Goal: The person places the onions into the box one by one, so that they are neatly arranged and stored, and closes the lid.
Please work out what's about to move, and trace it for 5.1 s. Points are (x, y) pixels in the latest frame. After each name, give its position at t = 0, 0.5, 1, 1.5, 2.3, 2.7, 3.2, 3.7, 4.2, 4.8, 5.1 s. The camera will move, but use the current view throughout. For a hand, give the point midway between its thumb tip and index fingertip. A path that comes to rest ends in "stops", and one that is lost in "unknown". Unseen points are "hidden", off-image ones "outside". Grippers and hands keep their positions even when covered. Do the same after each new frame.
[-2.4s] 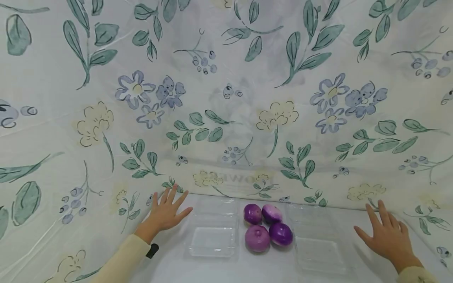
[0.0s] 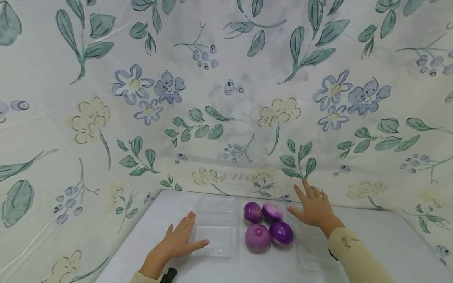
small dark purple onion: (253, 212) (253, 212) (253, 212) (252, 213) (252, 207) (253, 203) (250, 200) (242, 201) (231, 207) (220, 215) (213, 222)
right hand: (279, 196) (257, 198) (244, 202) (236, 210) (236, 206) (236, 202) (233, 199) (225, 199) (213, 205) (203, 214) (196, 220)

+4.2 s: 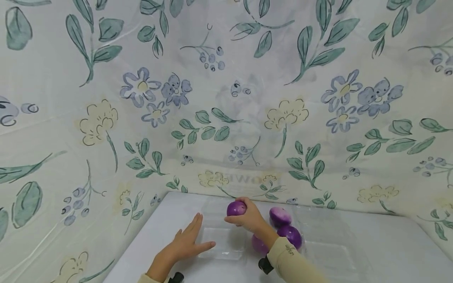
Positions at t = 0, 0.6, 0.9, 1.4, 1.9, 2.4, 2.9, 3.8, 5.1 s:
small dark purple onion: (237, 210) (226, 218) (219, 225) (217, 227) (214, 230) (212, 232) (211, 231) (211, 233) (223, 236)
right hand: (219, 207) (209, 216) (202, 223) (201, 226) (198, 229) (198, 231) (199, 230) (199, 230) (209, 221)

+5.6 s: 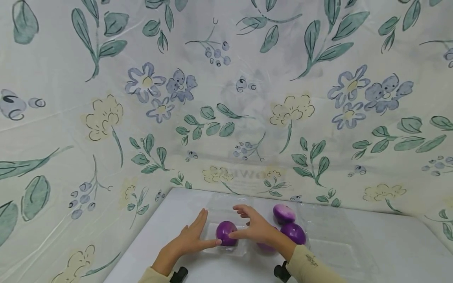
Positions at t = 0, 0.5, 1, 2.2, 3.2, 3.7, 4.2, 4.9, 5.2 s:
right hand: (220, 218) (230, 217) (238, 219) (245, 222) (243, 223) stops

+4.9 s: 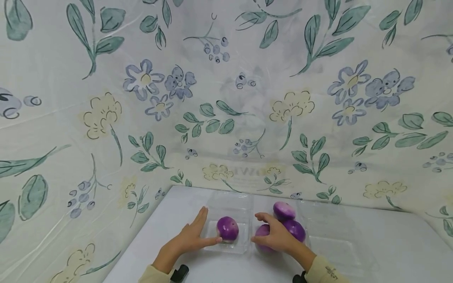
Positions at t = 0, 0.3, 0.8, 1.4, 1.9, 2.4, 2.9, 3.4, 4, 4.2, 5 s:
light purple onion: (266, 237) (266, 238) (264, 239) (262, 241) (262, 244) (263, 248) (266, 235) (265, 220) (260, 218) (258, 219) (244, 221)
right hand: (241, 225) (241, 223) (241, 224) (239, 236) (241, 243) (243, 246) (249, 234) (246, 218) (243, 216) (241, 217) (230, 219)

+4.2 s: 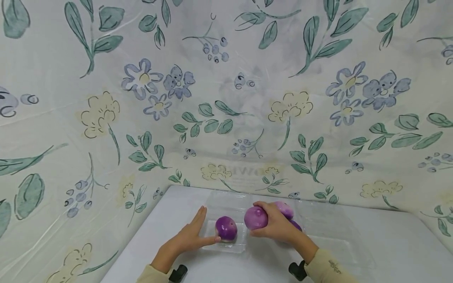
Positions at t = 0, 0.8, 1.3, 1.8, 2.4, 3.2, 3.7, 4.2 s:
light purple onion: (256, 219) (243, 221) (238, 222) (234, 226) (231, 227) (230, 228) (232, 231) (234, 234)
right hand: (239, 216) (228, 218) (223, 221) (220, 223) (216, 224) (217, 225) (217, 224) (223, 213)

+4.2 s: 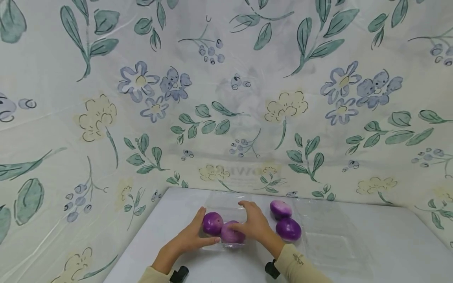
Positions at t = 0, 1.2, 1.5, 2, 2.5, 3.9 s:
right hand: (222, 213) (238, 201) (237, 206) stops

